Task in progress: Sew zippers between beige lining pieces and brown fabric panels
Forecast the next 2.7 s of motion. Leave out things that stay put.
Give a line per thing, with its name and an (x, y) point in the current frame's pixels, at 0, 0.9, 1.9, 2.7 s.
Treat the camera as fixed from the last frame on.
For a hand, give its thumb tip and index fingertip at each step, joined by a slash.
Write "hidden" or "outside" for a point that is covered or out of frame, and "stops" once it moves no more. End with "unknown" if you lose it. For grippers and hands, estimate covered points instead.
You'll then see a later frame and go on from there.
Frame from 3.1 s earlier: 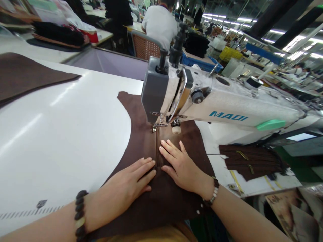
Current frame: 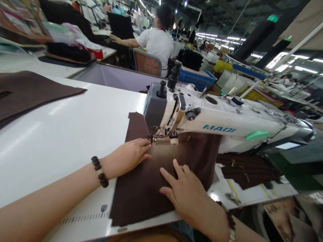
brown fabric panel with sewn-in zipper: (164, 165) (166, 169) (167, 168) (172, 167)
left hand: (151, 156)/(151, 149) (156, 165)/(151, 145) (157, 163)/(151, 144) (157, 160)/(150, 143)
right hand: (165, 180)/(165, 164) (158, 156)/(157, 143) (158, 154)/(157, 141) (159, 151)/(157, 139)

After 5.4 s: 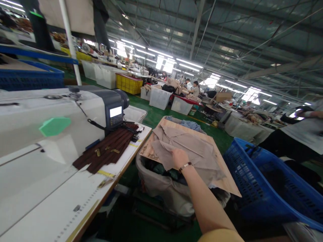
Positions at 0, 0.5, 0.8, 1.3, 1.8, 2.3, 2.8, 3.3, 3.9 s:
beige lining piece: (169, 149) (122, 125) (72, 175) outside outside outside outside outside hidden
right hand: (173, 153)/(173, 154) (98, 156)/(97, 162) unknown

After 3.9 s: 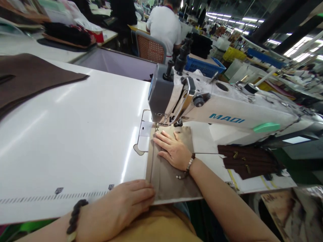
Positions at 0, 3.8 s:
beige lining piece: (172, 165) (179, 178)
left hand: (152, 209)/(164, 206) (152, 205)/(155, 207)
right hand: (158, 152)/(153, 140) (160, 166)/(155, 153)

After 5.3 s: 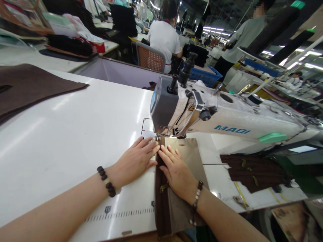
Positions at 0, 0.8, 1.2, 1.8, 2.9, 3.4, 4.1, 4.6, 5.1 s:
beige lining piece: (182, 182) (199, 230) hidden (183, 213) (173, 197) stops
brown zipper with brass pull: (162, 185) (166, 189) (165, 193) (162, 187) (159, 184) stops
brown fabric panel with slot: hidden hidden hidden hidden outside (31, 152) (71, 160) (77, 164) (87, 156)
left hand: (157, 159)/(160, 148) (159, 227)/(167, 220) (164, 237)/(172, 235) (162, 240)/(170, 234) unknown

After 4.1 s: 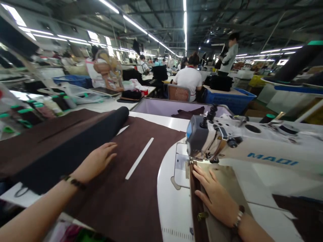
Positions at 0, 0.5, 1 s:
brown fabric panel with slot: (129, 171) (132, 175) (140, 169)
left hand: (119, 154)/(118, 148) (122, 186)/(128, 155) (159, 224)/(172, 207)

